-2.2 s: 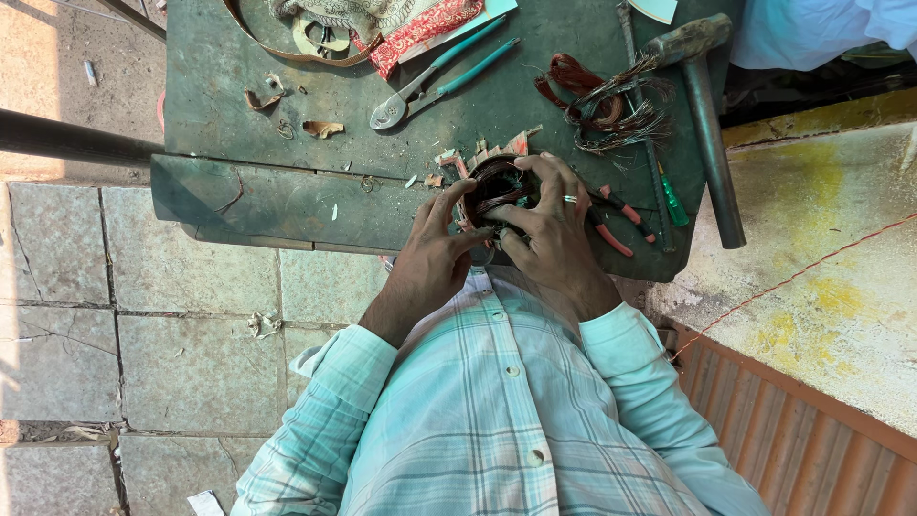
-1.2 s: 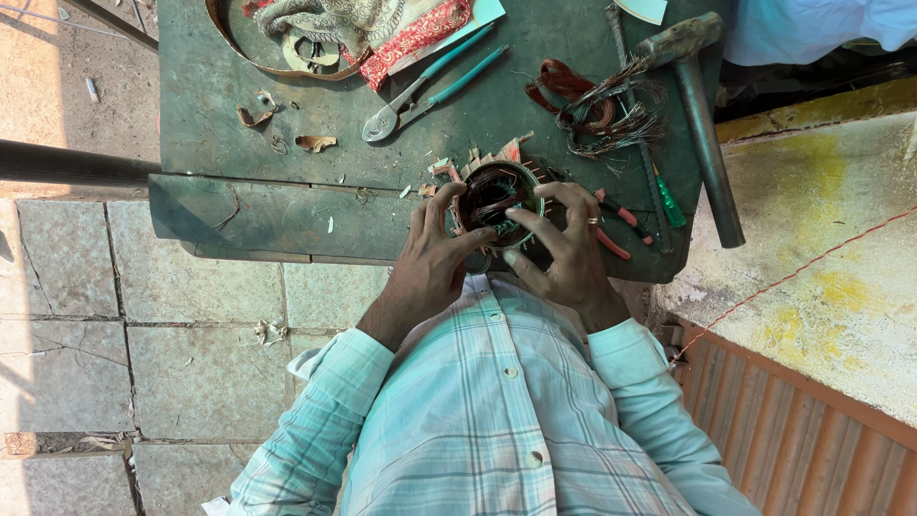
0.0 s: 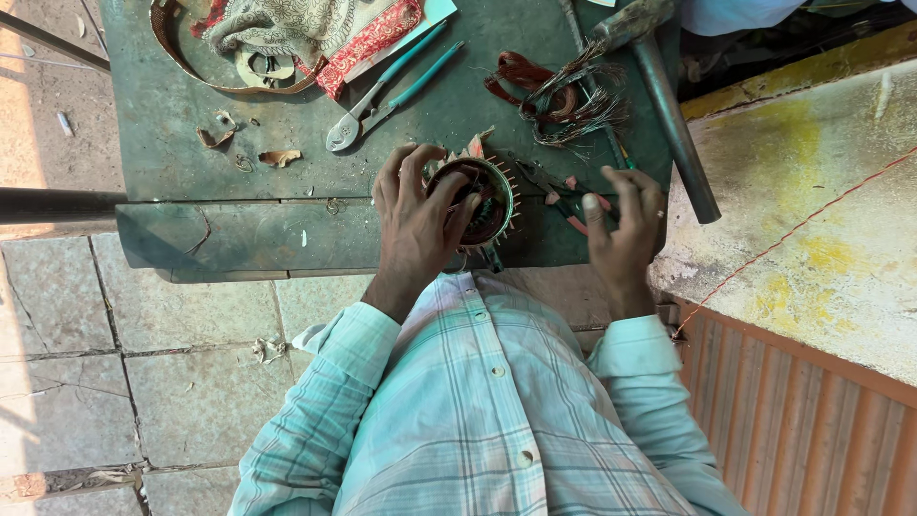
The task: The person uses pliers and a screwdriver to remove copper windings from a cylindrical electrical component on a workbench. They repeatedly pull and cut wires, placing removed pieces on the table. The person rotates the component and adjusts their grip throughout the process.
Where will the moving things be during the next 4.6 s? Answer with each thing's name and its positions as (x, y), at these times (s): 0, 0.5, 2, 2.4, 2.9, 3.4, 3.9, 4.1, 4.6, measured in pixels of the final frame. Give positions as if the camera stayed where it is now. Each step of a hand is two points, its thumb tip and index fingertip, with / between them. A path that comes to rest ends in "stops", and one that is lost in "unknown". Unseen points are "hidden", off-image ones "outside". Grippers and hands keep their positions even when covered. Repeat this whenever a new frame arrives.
red finned motor housing with copper windings: (470, 201) (489, 200) (481, 192) (475, 188) (467, 197) stops
teal-handled pliers: (385, 95) (385, 95) (385, 95) (402, 97) (406, 64) (671, 174) (507, 244) (511, 241) (490, 252)
left hand: (477, 201)/(463, 185) (538, 156)/(535, 154) (490, 210)/(491, 201) (491, 195)/(489, 196) (488, 197)/(475, 195) (560, 242)/(577, 186) (529, 277)/(545, 291) (521, 277)/(536, 294) (509, 273)/(521, 293)
right hand: (585, 195)/(606, 169) (614, 201)/(630, 177) (471, 98)/(447, 68) (466, 78)/(446, 68) (488, 54)/(502, 22) (748, 223)/(780, 194) (541, 249)/(559, 219) (538, 243)/(557, 217) (515, 287)/(531, 258)

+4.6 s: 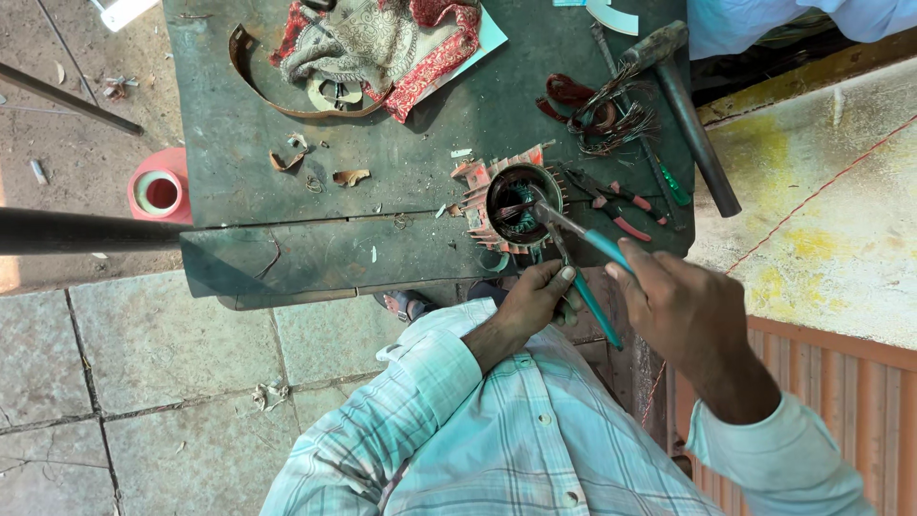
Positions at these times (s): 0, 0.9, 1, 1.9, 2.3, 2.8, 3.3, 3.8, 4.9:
red finned motor housing with copper windings: (517, 202) (517, 202) (526, 207) (548, 221) (549, 221) (536, 240) (531, 239) (524, 221) (524, 221)
teal-handled pliers: (570, 247) (572, 270) (570, 269) (592, 262) (590, 276) (565, 293) (563, 287) (570, 275) (573, 283)
left hand: (571, 270)/(582, 288) (533, 206)/(525, 224) (520, 152)/(507, 152) (558, 160)/(533, 174) (550, 151)/(523, 176) (535, 162)/(511, 185) (537, 163)/(510, 183) (521, 295)/(516, 301) (574, 348)/(556, 342)
right hand: (613, 271)/(625, 245) (590, 319)/(561, 291) (583, 300)/(562, 298) (595, 295)/(596, 310) (578, 325)/(587, 323) (553, 342)/(573, 342) (566, 324)/(572, 333) (589, 314)/(584, 313) (581, 325)/(570, 323)

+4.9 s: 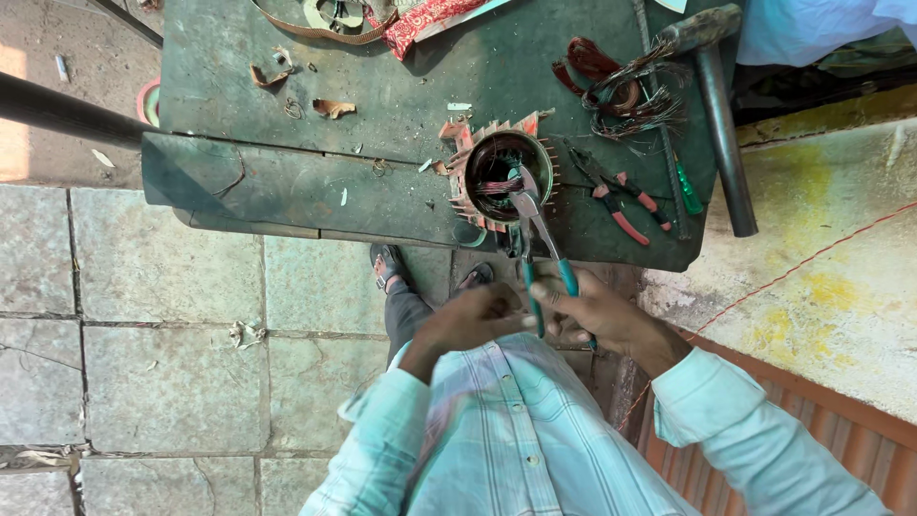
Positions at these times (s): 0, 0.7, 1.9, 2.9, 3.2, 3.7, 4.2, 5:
red finned motor housing with copper windings: (503, 175) (520, 174) (508, 173) (513, 166) (527, 174) (527, 174) (527, 174) (520, 168)
teal-handled pliers: (539, 247) (538, 258) (532, 253) (540, 282) (554, 297) (564, 307) (574, 318) (538, 273)
left hand: (529, 318)/(514, 310) (557, 119)/(510, 129) (548, 118)/(502, 128) (487, 110)/(478, 101) (486, 295)/(476, 297) (538, 365)/(559, 333) (558, 372)/(540, 367) (548, 110)/(518, 101)
right hand: (540, 293)/(531, 291) (535, 284)/(515, 294) (519, 305)/(523, 316) (518, 326)/(539, 345) (531, 331)/(527, 336) (539, 375)/(543, 343) (551, 379)/(593, 377) (544, 302)/(522, 300)

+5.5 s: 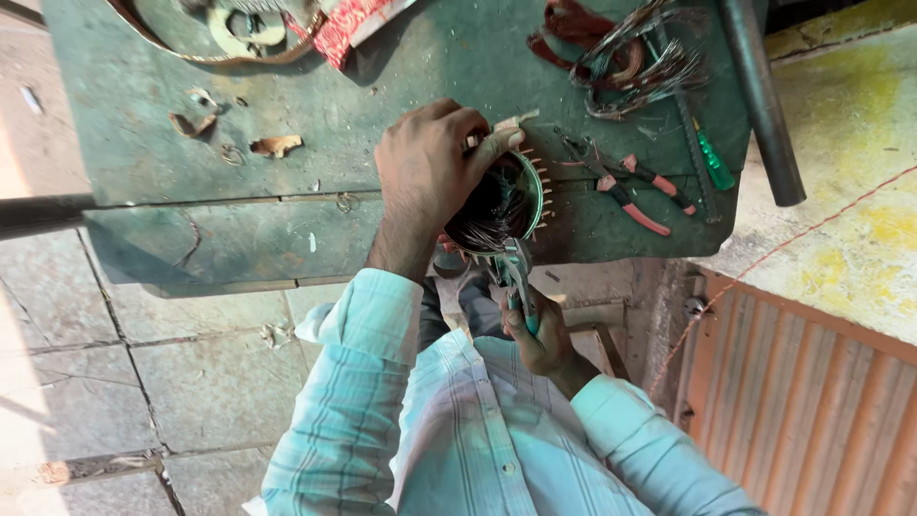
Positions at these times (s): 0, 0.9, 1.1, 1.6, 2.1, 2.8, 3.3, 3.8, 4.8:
red finned motor housing with copper windings: (494, 198) (481, 181) (480, 181) (480, 185) (481, 205) (463, 200) (474, 200) stops
teal-handled pliers: (520, 291) (524, 280) (550, 314) (605, 189) (614, 232) stops
left hand: (520, 139)/(479, 138) (509, 120)/(466, 117) (507, 120)/(466, 113) (484, 240)/(472, 178) (465, 200)/(452, 188) (452, 245)/(451, 183) (460, 233)/(457, 214) stops
right hand: (506, 311)/(503, 305) (527, 308)/(519, 291) (557, 325)/(547, 307) (610, 223)/(627, 186) (537, 231)/(537, 187) (491, 241)/(487, 209) (530, 194)/(529, 186) (516, 232)/(522, 201) (522, 174)/(543, 136)

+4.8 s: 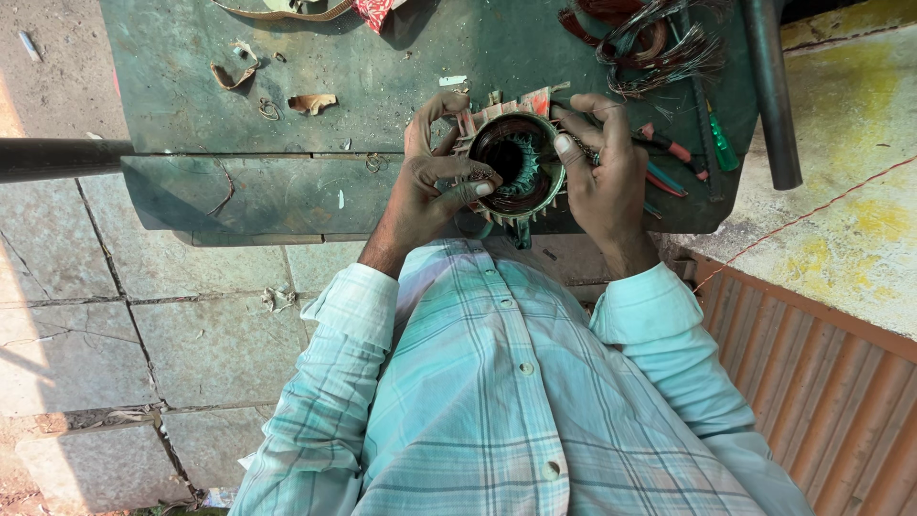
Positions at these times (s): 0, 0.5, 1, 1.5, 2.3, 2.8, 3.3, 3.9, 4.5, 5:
green-handled screwdriver: (714, 125) (714, 125) (714, 125) (714, 125) (702, 113) (716, 105) (764, 180) (654, 227) (602, 198) (628, 206)
left hand: (496, 193)/(496, 171) (504, 210)/(498, 178) (510, 171)/(481, 169) (524, 207)/(529, 150) (509, 212)/(538, 77) (520, 212)/(538, 69) (517, 217)/(543, 69) (513, 167)/(566, 52) (515, 172)/(549, 58) (519, 172)/(546, 57)
right hand: (557, 135)/(578, 101) (555, 184)/(585, 129) (589, 198)/(610, 157) (613, 194)/(627, 162) (706, 150)/(716, 112) (719, 141)/(740, 130) (749, 213)/(748, 203) (677, 258)/(692, 227) (642, 205)/(641, 190) (667, 225)/(662, 197)

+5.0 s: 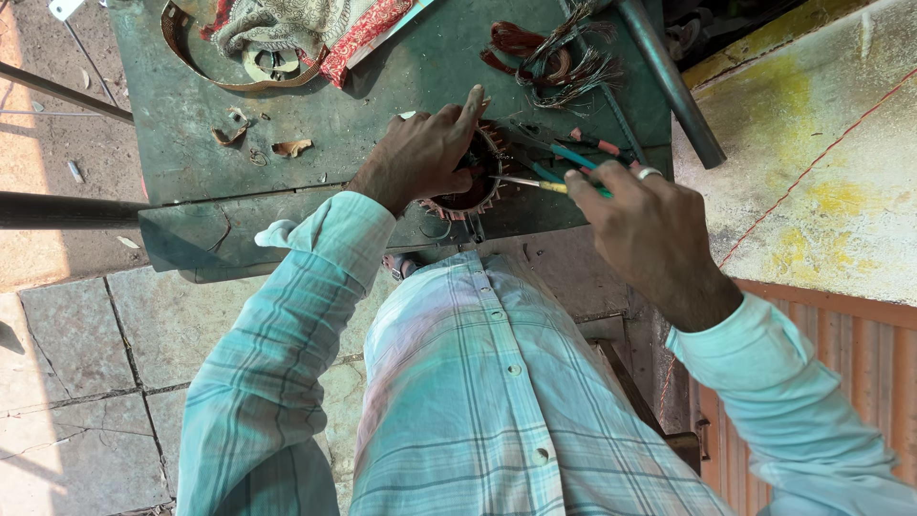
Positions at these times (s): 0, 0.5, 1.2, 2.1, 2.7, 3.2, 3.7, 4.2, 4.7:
red finned motor housing with copper windings: (463, 171) (462, 169) (460, 169) (467, 165) (458, 175) (458, 175) (458, 175) (458, 175) (465, 194)
teal-handled pliers: (547, 158) (547, 158) (547, 158) (599, 188) (594, 251) (509, 226) (467, 212) (478, 242) (489, 247)
green-handled screwdriver: (553, 186) (551, 214) (632, 150) (619, 142) stops
left hand: (472, 186)/(475, 89) (464, 197)/(467, 94) (459, 183)/(472, 104) (478, 179)/(474, 174) (512, 240)/(497, 209) (536, 258)/(545, 271) (521, 250)/(539, 258) (436, 101)/(422, 103) (482, 153)/(453, 160)
right hand: (593, 200)/(583, 177) (563, 241)/(568, 213) (642, 180)/(652, 152) (626, 208)/(645, 197) (642, 248)/(649, 221) (563, 183)/(568, 183) (528, 237)/(531, 212) (519, 287)/(509, 271) (492, 324)/(510, 321)

